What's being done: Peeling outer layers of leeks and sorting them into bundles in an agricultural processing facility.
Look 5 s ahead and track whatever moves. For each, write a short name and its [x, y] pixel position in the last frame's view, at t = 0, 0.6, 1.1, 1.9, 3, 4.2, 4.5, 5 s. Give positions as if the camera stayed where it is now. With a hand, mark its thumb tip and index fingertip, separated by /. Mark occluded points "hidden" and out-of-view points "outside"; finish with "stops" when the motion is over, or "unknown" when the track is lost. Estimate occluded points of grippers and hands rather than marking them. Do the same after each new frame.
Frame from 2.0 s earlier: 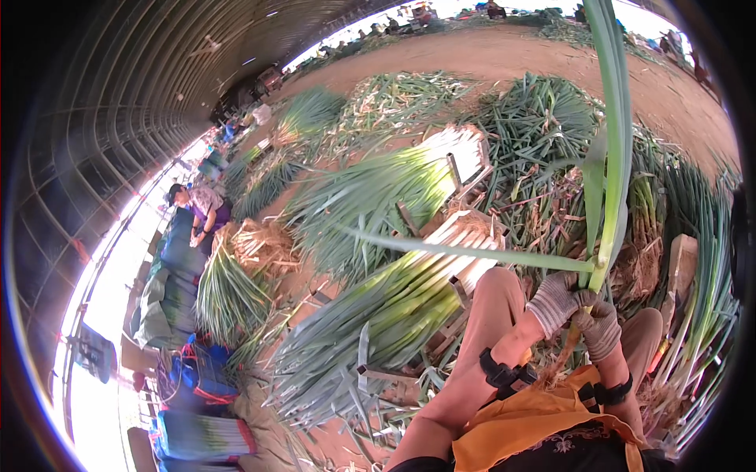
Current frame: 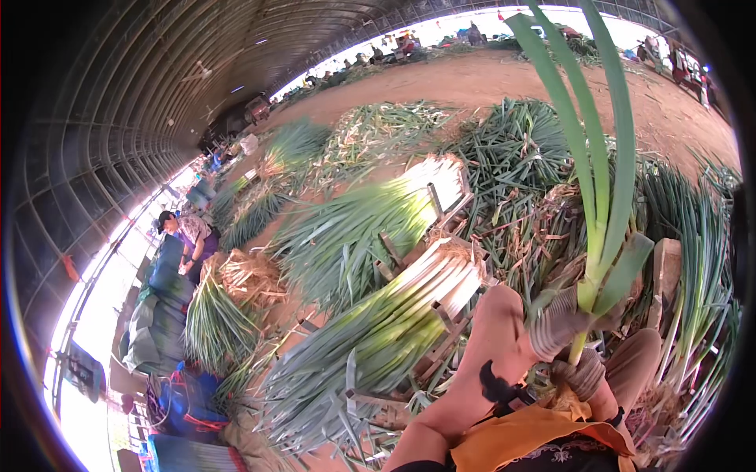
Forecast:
leek with long green leaves: [593, 269] [476, 221] [387, 209] [526, 247] [509, 250] [513, 245] [509, 251] [521, 255]
left hand: [588, 295]/[609, 283] [475, 214]/[500, 211] [391, 190]/[401, 192] [526, 275]/[537, 278] [543, 297]/[552, 289] [541, 295]/[537, 286] [530, 299]/[527, 297] [542, 316]/[550, 292]
right hand: [551, 367]/[551, 363] [543, 351]/[531, 343] [572, 384]/[568, 372] [538, 347]/[535, 340] [547, 364]/[541, 360] [539, 362]/[537, 344] [550, 351]/[555, 328] [545, 362]/[543, 355]

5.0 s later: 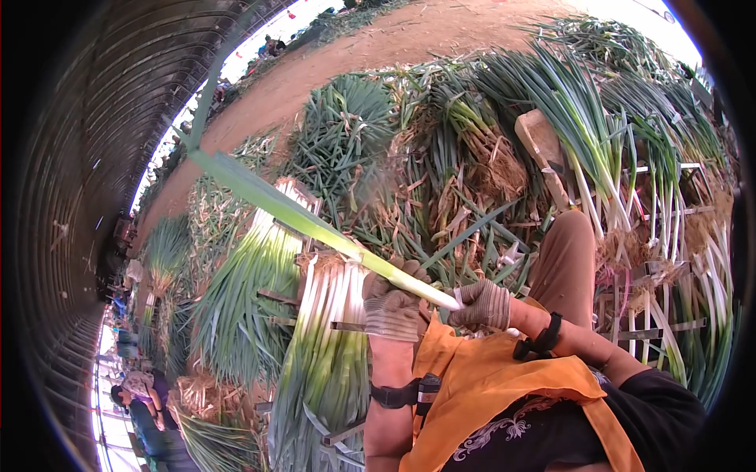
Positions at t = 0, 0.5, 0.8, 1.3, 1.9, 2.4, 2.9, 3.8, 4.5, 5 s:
leek with long green leaves: [351, 250] [365, 244] [362, 251] [385, 255] [341, 288] [281, 262] [374, 222] [387, 220] [391, 216] [381, 215]
left hand: [404, 294]/[398, 267] [399, 286]/[401, 267] [391, 293]/[397, 286] [455, 301]/[453, 306] [376, 291]/[373, 280] [315, 274]/[323, 244] [415, 308]/[418, 312] [441, 311]/[438, 291] [432, 306]/[433, 294] [422, 285]/[418, 277]
right hand: [451, 322]/[447, 313] [459, 318]/[455, 311] [451, 325]/[442, 315] [476, 337]/[458, 330] [420, 313]/[419, 320] [488, 295]/[488, 293] [360, 242]/[356, 253] [363, 240]/[365, 237] [370, 242]/[380, 231] [363, 234]/[369, 221]

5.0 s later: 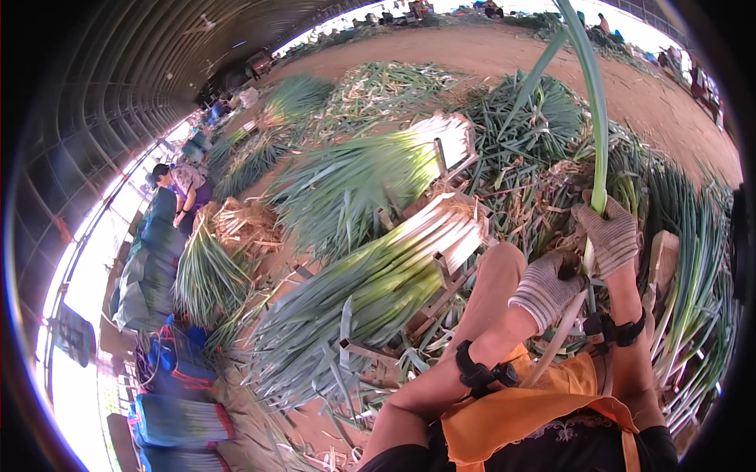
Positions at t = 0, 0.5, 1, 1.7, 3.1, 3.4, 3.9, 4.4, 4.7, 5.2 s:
leek with long green leaves: [598, 206] [589, 206] [601, 214] [630, 191] [657, 239] [663, 240] [641, 250] [634, 246] [633, 242] [646, 249]
left hand: [584, 276]/[579, 270] [575, 279]/[572, 274] [556, 308]/[564, 299] [572, 315]/[582, 293] [573, 352]/[569, 356] [566, 355]/[561, 351] [546, 356]/[548, 348] [552, 351]/[554, 339] [562, 335]/[563, 330] [552, 339]/[547, 336]
right hand: [579, 207]/[583, 203] [568, 209]/[573, 207] [592, 216]/[585, 216] [619, 183]/[618, 190] [680, 242]/[653, 214] [675, 249]/[659, 222] [638, 248]/[636, 244] [627, 244]/[630, 238] [622, 243]/[629, 236] [632, 244]/[631, 244]

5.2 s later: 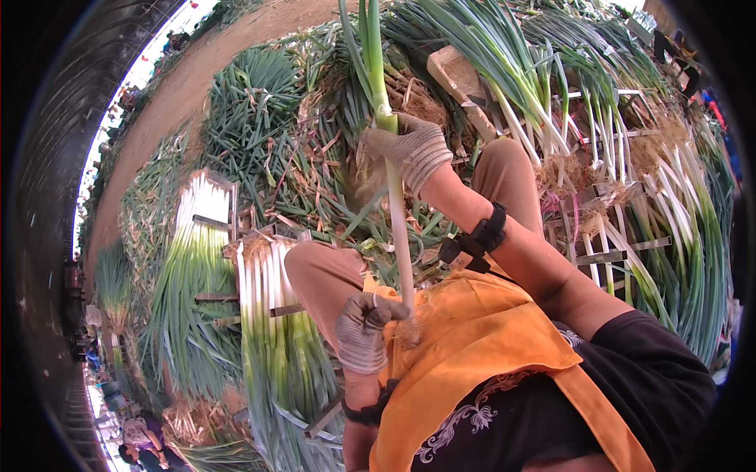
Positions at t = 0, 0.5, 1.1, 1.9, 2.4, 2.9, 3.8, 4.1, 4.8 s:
leek with long green leaves: [386, 120] [411, 84] [398, 109] [413, 104] [410, 110] [380, 120] [387, 120] [385, 120] [436, 68]
left hand: [390, 308]/[385, 307] [392, 316]/[388, 304] [424, 324]/[426, 315] [419, 318]/[418, 318] [436, 293]/[433, 285] [413, 299]/[413, 289] [419, 300]/[420, 293] [416, 297]/[418, 298] [396, 328]/[399, 322]
right hand: [367, 135]/[370, 132] [391, 88]/[393, 92] [375, 116]/[380, 118] [396, 108]/[393, 110] [391, 117]/[390, 116] [358, 130]/[360, 130] [369, 127]/[367, 130] [367, 128]/[366, 131] [422, 63]/[425, 68]

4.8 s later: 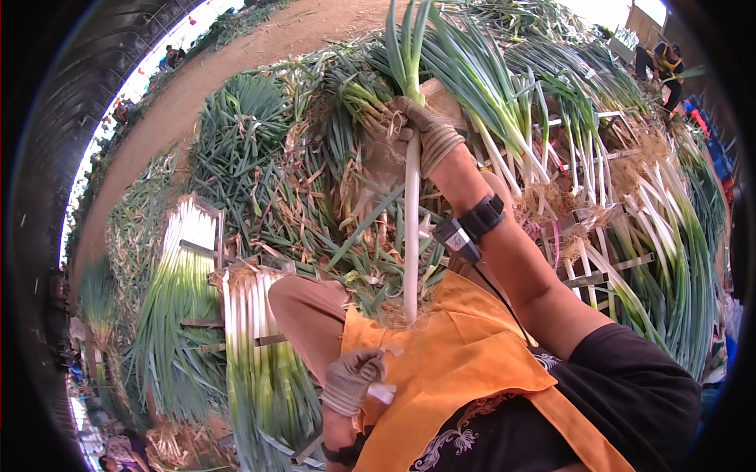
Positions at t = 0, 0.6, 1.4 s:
leek with long green leaves: [415, 109] [427, 104] [454, 136]
left hand: [376, 359]/[379, 354] [389, 354]/[395, 355] [445, 285]/[450, 281]
right hand: [401, 104]/[404, 108] [422, 95]/[416, 103] [450, 200]/[440, 187]

